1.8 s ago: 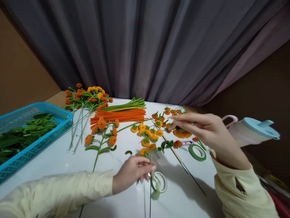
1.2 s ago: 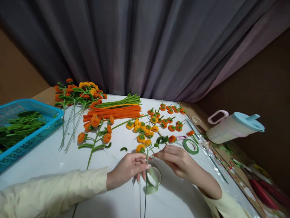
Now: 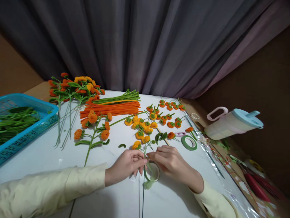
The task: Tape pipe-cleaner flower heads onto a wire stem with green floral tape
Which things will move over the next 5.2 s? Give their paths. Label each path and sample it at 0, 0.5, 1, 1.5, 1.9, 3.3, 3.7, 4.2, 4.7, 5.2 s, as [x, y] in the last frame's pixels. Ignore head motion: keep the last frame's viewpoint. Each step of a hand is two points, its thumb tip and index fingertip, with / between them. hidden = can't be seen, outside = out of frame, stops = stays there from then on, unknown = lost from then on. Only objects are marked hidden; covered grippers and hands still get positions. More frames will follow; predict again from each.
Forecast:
left hand: [151, 159]/[145, 164] [152, 159]/[145, 164] [151, 159]/[146, 166] [152, 160]/[145, 166] [152, 159]/[145, 166] [152, 164]/[144, 169] [154, 164]/[146, 168] [153, 164]/[145, 168] [152, 158]/[143, 167] [150, 159]/[144, 165]
right hand: [152, 159]/[148, 159] [153, 156]/[149, 157] [154, 157]/[148, 159] [152, 159]/[146, 157] [153, 158]/[148, 158] [152, 162]/[148, 164] [153, 163]/[146, 158] [154, 151]/[147, 147] [155, 152]/[147, 147] [154, 158]/[157, 154]

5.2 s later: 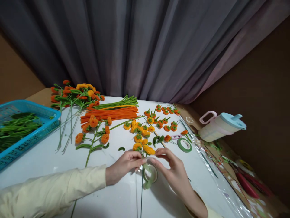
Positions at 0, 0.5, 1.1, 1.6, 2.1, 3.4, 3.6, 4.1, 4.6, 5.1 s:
green wire stem with yellow flower and bud: [143, 168] [144, 171] [144, 171] [145, 176] [144, 177] [145, 177] [144, 177] stops
large yellow pipe-cleaner flower head: [149, 150] [151, 151] [149, 154] [150, 159] [150, 159] [153, 161] [153, 160] [152, 159] [150, 158] [150, 157]
light green floral tape roll: [150, 174] [148, 185] [148, 186] [149, 188] [148, 187] [148, 187] [149, 187] [148, 189] [145, 184] [146, 185]
left hand: [148, 159]/[142, 166] [149, 161]/[145, 167] [149, 162]/[149, 167] [151, 170]/[151, 171] [150, 167]/[152, 173] [151, 168]/[154, 175] [152, 167]/[155, 170] [152, 168]/[155, 169] [151, 167]/[151, 169] [151, 166]/[148, 171]
right hand: [151, 158]/[154, 155] [140, 166]/[143, 178] [141, 168]/[145, 186] [146, 171]/[148, 185] [145, 174]/[150, 186] [148, 178]/[149, 177] [144, 177]/[148, 176] [146, 177]/[147, 188] [144, 177]/[149, 190] [146, 178]/[149, 191]

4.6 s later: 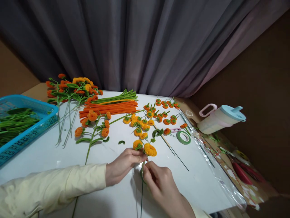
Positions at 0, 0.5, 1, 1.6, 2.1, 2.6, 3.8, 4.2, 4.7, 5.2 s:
green wire stem with yellow flower and bud: [143, 169] [144, 170] [144, 170] [144, 172] [147, 171] [148, 173] [146, 173] [146, 175] [146, 173] [146, 169]
large yellow pipe-cleaner flower head: [150, 150] [151, 149] [151, 149] [151, 155] [151, 151] [146, 158] [155, 155] [152, 160] [154, 153] [150, 156]
light green floral tape roll: [145, 174] [147, 176] [150, 173] [151, 175] [151, 174] [151, 174] [149, 176] [150, 180] [150, 179] [152, 181]
left hand: [151, 159]/[151, 160] [151, 157]/[148, 162] [151, 158]/[154, 161] [152, 165]/[148, 168] [151, 159]/[153, 161] [155, 164]/[146, 172] [154, 163]/[154, 160] [154, 168]/[148, 170] [154, 165]/[148, 161] [152, 166]/[152, 163]
right hand: [144, 168]/[149, 180] [146, 169]/[150, 180] [147, 165]/[149, 172] [144, 169]/[147, 177] [147, 165]/[149, 177] [148, 168]/[145, 179] [149, 167]/[154, 185] [144, 171]/[153, 183] [146, 168]/[148, 183] [145, 169]/[147, 178]

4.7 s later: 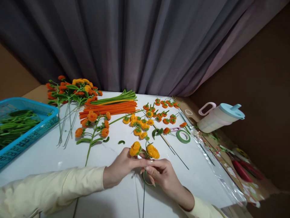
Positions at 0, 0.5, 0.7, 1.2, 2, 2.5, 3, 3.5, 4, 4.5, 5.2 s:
green wire stem with yellow flower and bud: [145, 171] [145, 168] [146, 164] [144, 162] [144, 164] [144, 165] [143, 164] [143, 165] [143, 166] stops
large yellow pipe-cleaner flower head: [153, 152] [149, 155] [145, 148] [145, 146] [149, 148] [151, 150] [150, 148] [149, 149] [148, 149] [148, 148] [149, 153]
left hand: [153, 163]/[147, 160] [151, 164]/[151, 162] [151, 160]/[151, 157] [140, 149]/[145, 145] [143, 154]/[143, 157] [143, 157]/[144, 162] [139, 152]/[136, 147] [144, 154]/[141, 151] [146, 157]/[143, 158] [147, 156]/[139, 157] [151, 163]/[138, 159]
right hand: [145, 166]/[147, 182] [144, 168]/[146, 177] [145, 163]/[145, 171] [142, 160]/[144, 169] [142, 160]/[149, 177] [142, 161]/[149, 177] [141, 161]/[146, 174] [141, 162]/[142, 174] [141, 164]/[138, 174] [142, 163]/[145, 178] [143, 164]/[140, 174]

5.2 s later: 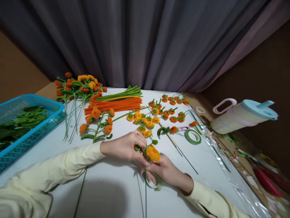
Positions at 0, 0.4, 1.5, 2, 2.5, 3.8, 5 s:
large yellow pipe-cleaner flower head: [153, 154] [158, 157] [154, 151] [154, 152] [158, 160] [157, 152] [156, 156]
left hand: [154, 166]/[139, 160] [157, 161]/[144, 161] [140, 149]/[139, 149] [144, 162]/[145, 165] unknown

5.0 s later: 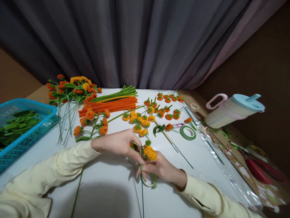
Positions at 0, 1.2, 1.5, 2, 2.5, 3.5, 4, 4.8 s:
green wire stem with yellow flower and bud: [141, 170] [139, 162] [138, 163] [136, 164] [135, 157] [131, 159] [133, 157] [135, 160]
large yellow pipe-cleaner flower head: [150, 153] [145, 137] [139, 140] [132, 142] [131, 141] [129, 143] [131, 144] [130, 140]
light green floral tape roll: [149, 178] [147, 167] [148, 167] [149, 168] [151, 166] stops
small curved green pipe-cleaner leaf: [121, 140] [121, 140] [121, 140] [121, 140] [121, 140] [118, 140] [127, 110] [143, 145]
left hand: [145, 165]/[144, 162] [144, 145]/[141, 150] [145, 147]/[143, 153] [142, 149]/[135, 159] [139, 147]/[126, 157] [135, 150]/[126, 163] [136, 149]/[135, 161] [141, 147]/[138, 155]
right hand: [141, 168]/[141, 177] [138, 148]/[143, 164] [135, 153]/[141, 168] [135, 156]/[140, 171] unknown

